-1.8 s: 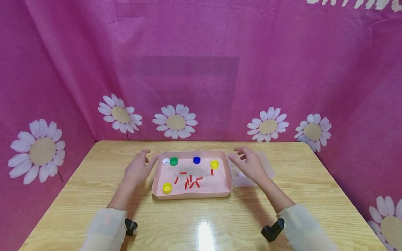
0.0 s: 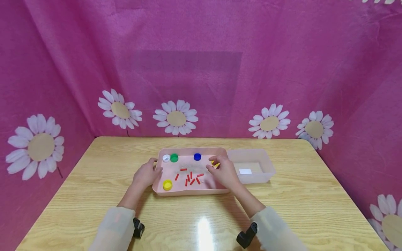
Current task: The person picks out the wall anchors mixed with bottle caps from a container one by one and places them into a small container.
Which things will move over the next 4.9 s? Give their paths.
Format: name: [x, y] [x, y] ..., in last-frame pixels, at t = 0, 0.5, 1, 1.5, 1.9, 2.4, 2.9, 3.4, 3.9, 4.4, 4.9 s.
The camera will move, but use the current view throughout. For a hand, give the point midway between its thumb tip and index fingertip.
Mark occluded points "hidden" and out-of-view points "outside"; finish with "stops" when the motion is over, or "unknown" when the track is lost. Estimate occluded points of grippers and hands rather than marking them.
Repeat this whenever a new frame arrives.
red wall anchor: [213, 169] [213, 169] [213, 169] [213, 169] [211, 169] [208, 168] [207, 167] [206, 165] [205, 162] [207, 158] [216, 152]
right hand: [210, 162] [210, 164] [212, 166] [212, 168] [212, 170] [213, 169] [210, 167] [210, 165] [209, 163] [211, 159] [220, 152]

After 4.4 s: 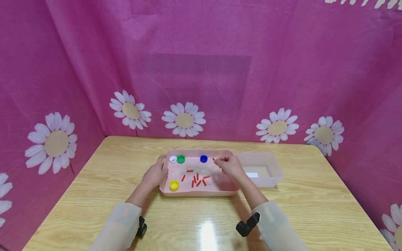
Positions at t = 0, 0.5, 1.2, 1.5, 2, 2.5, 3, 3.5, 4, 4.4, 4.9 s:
red wall anchor: [214, 160] [223, 154] [240, 154] [243, 157] [242, 160] [244, 162] [248, 171] stops
right hand: [217, 161] [227, 155] [242, 155] [245, 157] [245, 160] [247, 162] [249, 162] [248, 156] [241, 156] [233, 157] [221, 162]

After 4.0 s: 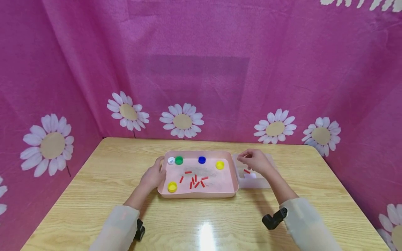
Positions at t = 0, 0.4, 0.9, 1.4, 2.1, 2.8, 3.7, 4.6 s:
red wall anchor: [202, 184] [202, 184] [202, 184] [202, 184] [202, 184] [202, 183] [204, 177] [219, 163]
right hand: [240, 157] [231, 158] [219, 163] [211, 172] [206, 180] [205, 182] [209, 176] [223, 164]

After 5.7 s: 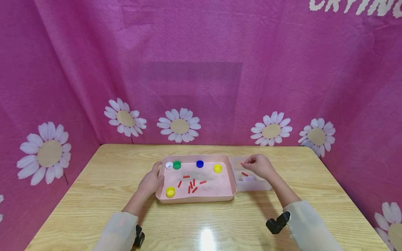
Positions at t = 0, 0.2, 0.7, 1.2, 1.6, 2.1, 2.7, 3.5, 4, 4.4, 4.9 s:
red wall anchor: [242, 164] [244, 165] [245, 166] [246, 166] [248, 170] stops
right hand: [244, 164] [246, 165] [247, 166] [248, 166] [249, 166] [249, 164] [240, 160] [223, 164] [212, 169] [207, 174] [207, 178]

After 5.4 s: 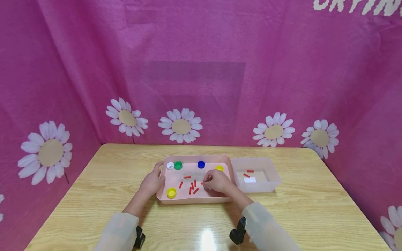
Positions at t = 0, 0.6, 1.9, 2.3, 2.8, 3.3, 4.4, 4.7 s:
red wall anchor: [203, 183] [203, 183] [203, 180] [204, 178] [205, 176] [209, 173] [222, 166] [229, 166]
right hand: [206, 182] [206, 181] [207, 180] [208, 177] [210, 176] [213, 173] [226, 166] [231, 165]

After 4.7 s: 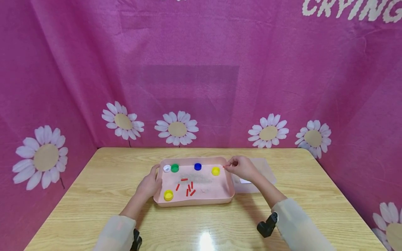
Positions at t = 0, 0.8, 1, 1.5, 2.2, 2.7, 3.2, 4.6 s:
red wall anchor: [225, 167] [239, 168] [243, 169] [246, 169] [245, 169] hidden hidden [256, 174]
right hand: [227, 166] [241, 168] [244, 168] [248, 169] [247, 170] [248, 168] [244, 163] [218, 169]

